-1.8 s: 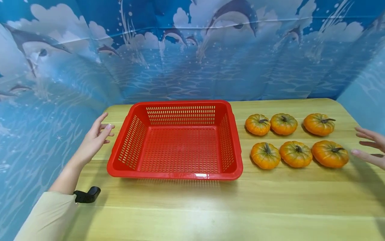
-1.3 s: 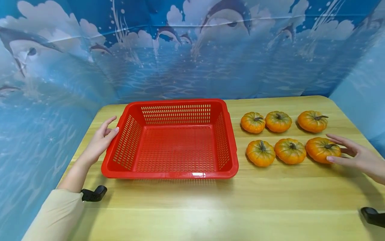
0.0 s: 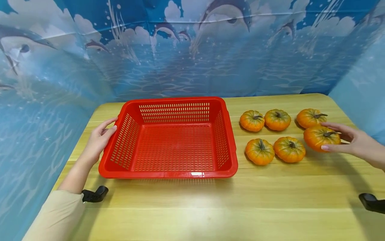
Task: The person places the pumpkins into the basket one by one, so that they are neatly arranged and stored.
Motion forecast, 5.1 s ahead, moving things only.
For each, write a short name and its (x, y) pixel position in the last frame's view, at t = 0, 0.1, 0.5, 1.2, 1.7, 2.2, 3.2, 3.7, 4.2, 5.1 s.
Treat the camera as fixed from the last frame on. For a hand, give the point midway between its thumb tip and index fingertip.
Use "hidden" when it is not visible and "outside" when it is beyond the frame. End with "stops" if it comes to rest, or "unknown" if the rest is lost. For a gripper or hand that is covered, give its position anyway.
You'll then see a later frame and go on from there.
small orange pumpkin: (322, 138) (321, 135) (308, 123) (274, 107) (244, 100) (216, 100) (184, 107) (168, 113) (160, 124) (152, 130)
right hand: (326, 131) (325, 128) (314, 118) (280, 104) (248, 98) (221, 98) (186, 104) (171, 111) (162, 123) (154, 129)

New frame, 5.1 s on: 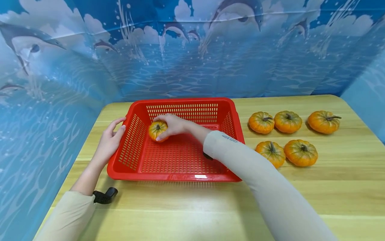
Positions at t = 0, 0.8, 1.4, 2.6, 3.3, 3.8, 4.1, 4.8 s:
right hand: (161, 130) (162, 129) (165, 120) (211, 95) (251, 101) (284, 109) (305, 116) (318, 145)

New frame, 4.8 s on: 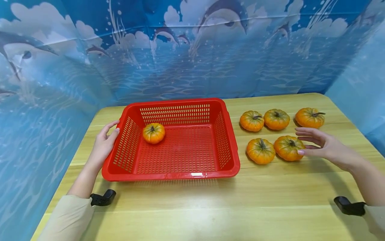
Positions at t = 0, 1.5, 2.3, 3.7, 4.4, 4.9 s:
small orange pumpkin: (289, 148) (287, 143) (281, 127) (239, 111) (217, 107) (205, 101)
right hand: (304, 140) (295, 139) (290, 124) (248, 107) (225, 103) (212, 97)

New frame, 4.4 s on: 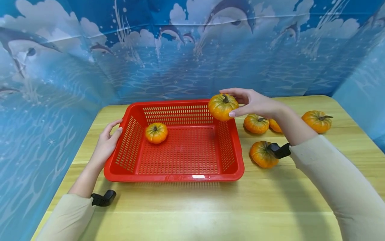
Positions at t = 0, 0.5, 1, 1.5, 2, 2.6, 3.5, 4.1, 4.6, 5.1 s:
small orange pumpkin: (223, 107) (210, 101) (195, 102) (183, 103) (177, 122) (180, 130) stops
right hand: (231, 103) (217, 97) (200, 98) (188, 100) (181, 118) (183, 127) (184, 125) (181, 114) (181, 99) (203, 94)

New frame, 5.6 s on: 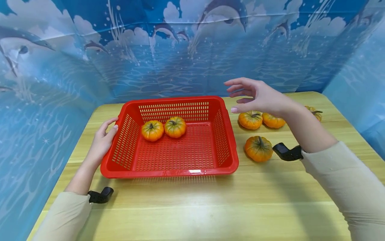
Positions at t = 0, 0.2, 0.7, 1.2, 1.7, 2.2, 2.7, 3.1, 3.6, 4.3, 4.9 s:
small orange pumpkin: (258, 149) (258, 149) (258, 149) (258, 149) (259, 147) (258, 145) (257, 129) (246, 119) (227, 101) (210, 94) (195, 96)
right hand: (234, 97) (249, 102) (267, 124) (269, 139) (265, 145) (264, 143) (263, 127) (253, 115) (234, 100) (214, 92) (199, 95)

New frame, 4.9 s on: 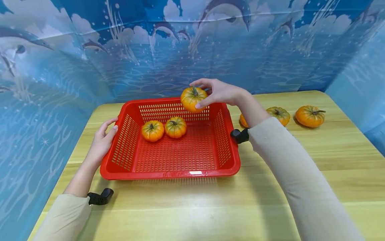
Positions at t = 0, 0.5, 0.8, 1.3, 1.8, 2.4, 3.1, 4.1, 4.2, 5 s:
small orange pumpkin: (194, 99) (188, 108) (192, 112) (196, 123) (196, 126) (195, 128) (194, 128) (197, 128) stops
right hand: (199, 96) (192, 104) (196, 109) (199, 120) (198, 124) (198, 126) (198, 126) (199, 117) (199, 114) (222, 97)

